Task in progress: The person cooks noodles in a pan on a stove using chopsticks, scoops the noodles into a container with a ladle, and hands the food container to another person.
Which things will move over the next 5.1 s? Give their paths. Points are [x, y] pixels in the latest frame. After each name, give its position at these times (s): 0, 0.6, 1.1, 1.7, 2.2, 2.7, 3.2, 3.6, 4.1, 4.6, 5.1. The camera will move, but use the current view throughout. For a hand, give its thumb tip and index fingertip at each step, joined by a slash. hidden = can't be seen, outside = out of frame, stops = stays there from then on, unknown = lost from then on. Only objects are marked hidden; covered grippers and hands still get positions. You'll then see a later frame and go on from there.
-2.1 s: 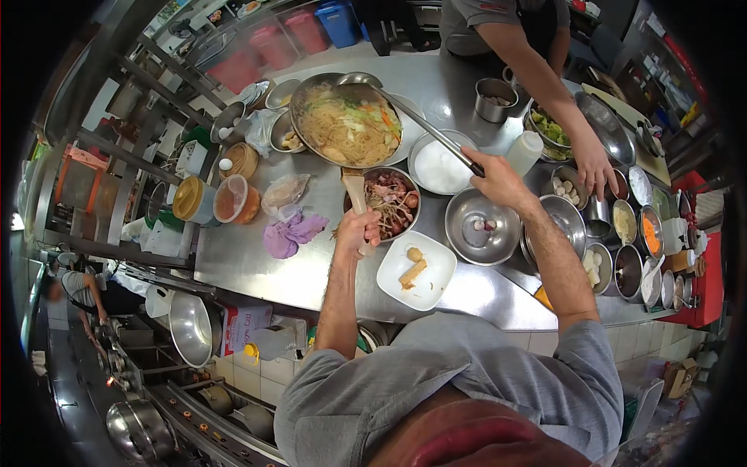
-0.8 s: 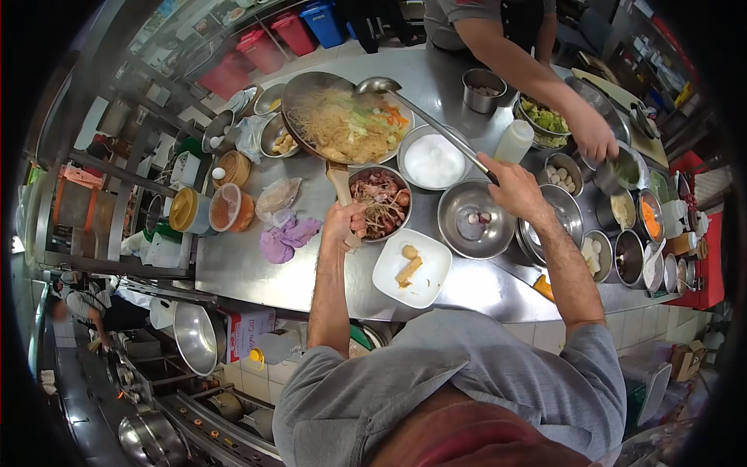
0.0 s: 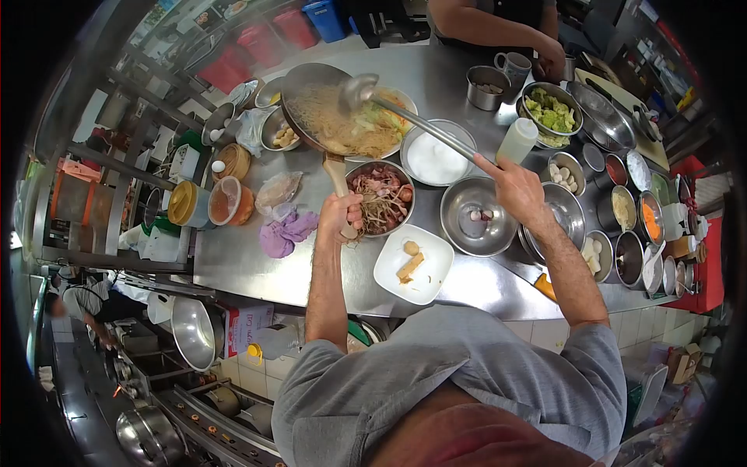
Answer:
black frying pan with beige handle: [336, 112] [331, 112] [324, 111] [309, 114] [302, 113] [293, 114] [282, 119] [277, 119] [283, 117] [291, 111] [292, 107]
long metal ladle with wooden grip: [420, 121] [423, 113] [420, 115] [419, 116] [424, 121] [428, 130] [431, 132] [444, 124] [432, 115] [415, 108] [406, 107]
left hand: [359, 196]/[352, 195] [355, 196]/[346, 194] [349, 194]/[343, 193] [341, 196]/[333, 195] [338, 192]/[330, 192] [333, 189]/[327, 190] [321, 190]/[316, 192] [308, 189]/[306, 191] [319, 194]/[315, 196] [329, 190]/[326, 189] [332, 187]/[327, 187]
right hand: [505, 182]/[481, 156] [497, 161]/[471, 138] [492, 164]/[468, 137] [505, 170]/[478, 146] [515, 182]/[489, 156] [524, 193]/[498, 169] [516, 189]/[494, 165] [525, 187]/[504, 160] [514, 172]/[491, 146] [510, 161]/[478, 135] [507, 155]/[473, 132]

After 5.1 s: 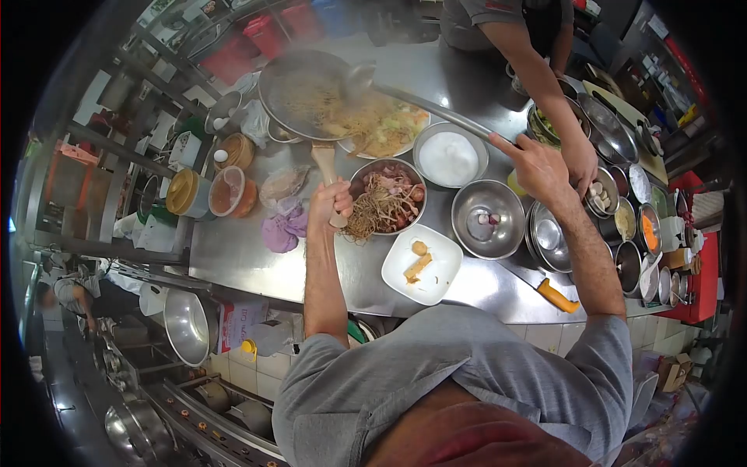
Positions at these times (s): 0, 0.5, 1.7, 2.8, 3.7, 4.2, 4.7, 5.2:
black frying pan with beige handle: [310, 97] [308, 98] [289, 101] [287, 98] [298, 94] [304, 91] [304, 88] [299, 91]
long metal ladle with wooden grip: [430, 106] [426, 92] [450, 115] [444, 135] [404, 128] [401, 131] [404, 118] [418, 110]
left hand: [346, 182]/[340, 182] [343, 182]/[335, 184] [321, 181]/[316, 180] [322, 176]/[321, 175] unknown
right hand: [525, 162]/[494, 137] [510, 146]/[481, 121] [533, 175]/[510, 147] [486, 205]/[483, 179] [497, 217]/[484, 175] [500, 192]/[476, 157] [511, 167]/[478, 138] [534, 156]/[499, 134]

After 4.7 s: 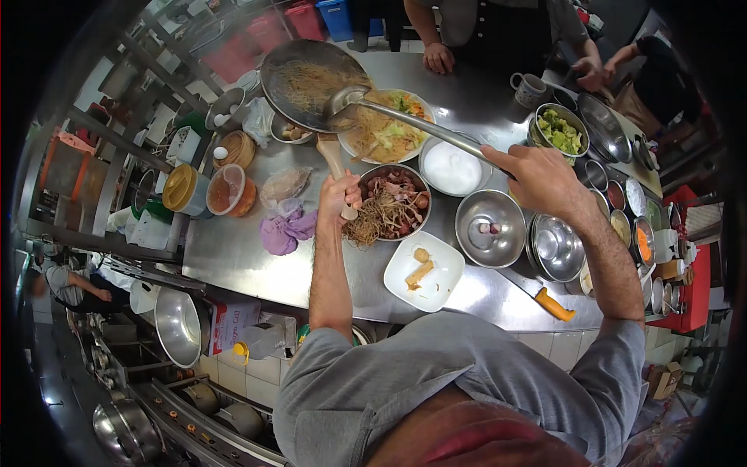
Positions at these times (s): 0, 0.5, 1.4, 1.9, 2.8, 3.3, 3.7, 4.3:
black frying pan with beige handle: [316, 88] [309, 90] [299, 84] [336, 188] [392, 318] [373, 332] [371, 298] [377, 295]
long metal ladle with wooden grip: [420, 125] [433, 118] [456, 155] [525, 271] [495, 336] [472, 305] [486, 331] [487, 329]
left hand: [356, 176]/[350, 175] [351, 170]/[344, 170] [334, 150]/[329, 163] [388, 294]/[386, 296] [432, 395]/[423, 394] [425, 399]/[413, 399] [416, 385]/[405, 380] [419, 383]/[408, 379]
right hand: [522, 179]/[491, 149] [544, 170]/[511, 147] [491, 223]/[487, 196] [569, 341]/[558, 308] [539, 381]/[537, 358] [529, 366]/[529, 341] [530, 392]/[530, 365] [535, 390]/[535, 361]

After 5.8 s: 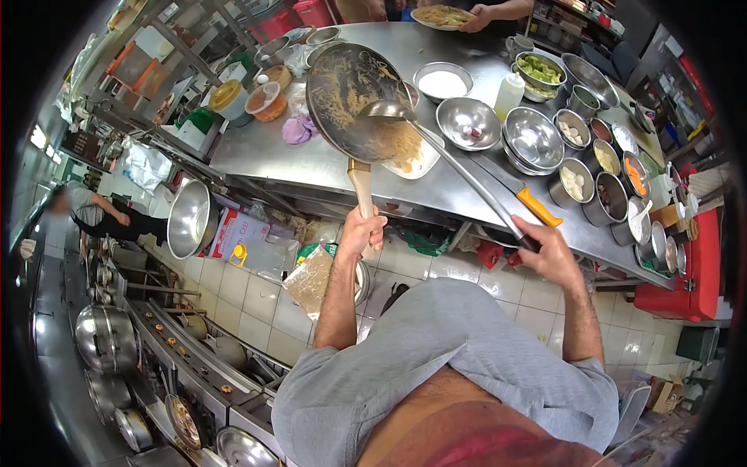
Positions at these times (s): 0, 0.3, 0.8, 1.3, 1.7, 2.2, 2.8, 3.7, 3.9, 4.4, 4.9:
black frying pan with beige handle: [358, 104] [367, 99] [385, 93] [381, 86] [362, 96] [369, 93] [372, 93] [357, 89] [365, 88] [362, 89] [377, 86]
long metal ladle with wooden grip: [449, 161] [456, 118] [466, 180] [478, 150] [451, 173] [447, 122] [451, 161] [456, 145] [455, 117] [462, 121] [466, 169]
left hand: [385, 219]/[374, 216] [385, 220]/[376, 214] [377, 215]/[370, 209] [373, 209]/[365, 204] [374, 218]/[366, 214] [384, 218]/[375, 213] [384, 215]/[375, 211] [377, 212]/[369, 206] [381, 212]/[373, 206] [380, 212]/[371, 208] [372, 208]/[365, 201]
right hand: [528, 251]/[516, 219] [505, 210]/[503, 177] [517, 269]/[512, 233] [532, 247]/[529, 211] [524, 262]/[516, 229] [497, 219]/[494, 180] [536, 259]/[523, 221] [522, 246]/[518, 211] [515, 216]/[509, 177] [520, 222]/[516, 186] [542, 256]/[530, 217]

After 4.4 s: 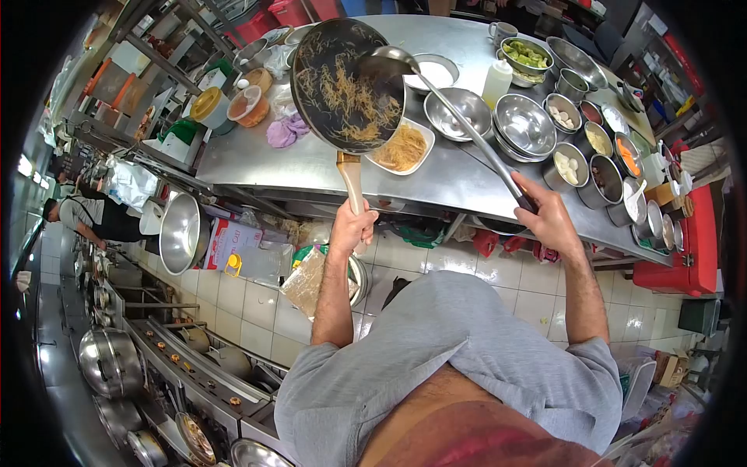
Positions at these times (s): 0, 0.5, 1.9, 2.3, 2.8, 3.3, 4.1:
black frying pan with beige handle: [348, 86] [363, 82] [324, 167] [379, 442] outside outside outside
long metal ladle with wooden grip: [455, 113] [462, 163] [457, 174] [462, 396] outside outside outside
left hand: [376, 213]/[366, 209] [367, 208]/[359, 202] [409, 257]/[405, 254] [483, 404]/[477, 407] outside [623, 461]/[624, 461] outside
right hand: [521, 213]/[515, 176] [545, 246]/[531, 208] [535, 229]/[501, 200] [552, 350]/[505, 348] [607, 445]/outside [618, 461]/outside outside

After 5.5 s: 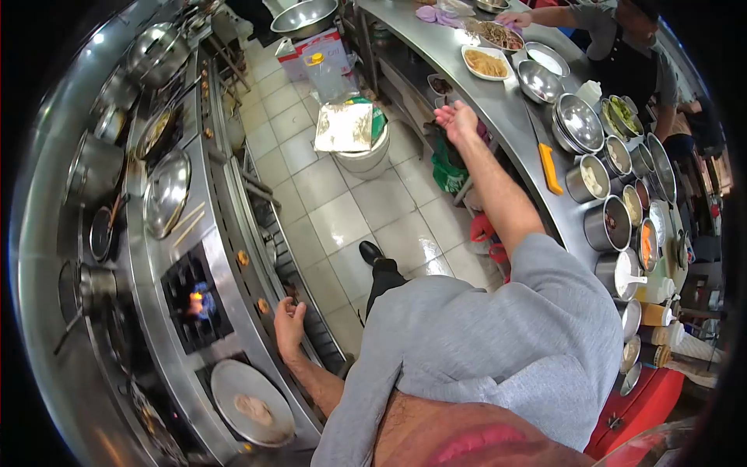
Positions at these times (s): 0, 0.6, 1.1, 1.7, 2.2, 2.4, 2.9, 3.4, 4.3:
white square bowl: [487, 63] [487, 63] [408, 11] outside outside outside outside outside outside
left hand: [301, 304]/[289, 298] [278, 164]/[274, 162] [262, 85]/[261, 83] [236, 34]/[240, 33] [229, 84]/[230, 87] [227, 70]/[228, 72] [225, 34]/[226, 36] [235, 25]/[235, 26] [234, 24]/[235, 25]
right hand: [456, 101]/[451, 102] [488, 76]/[483, 78] [417, 28]/[418, 30] outside outside outside outside outside outside

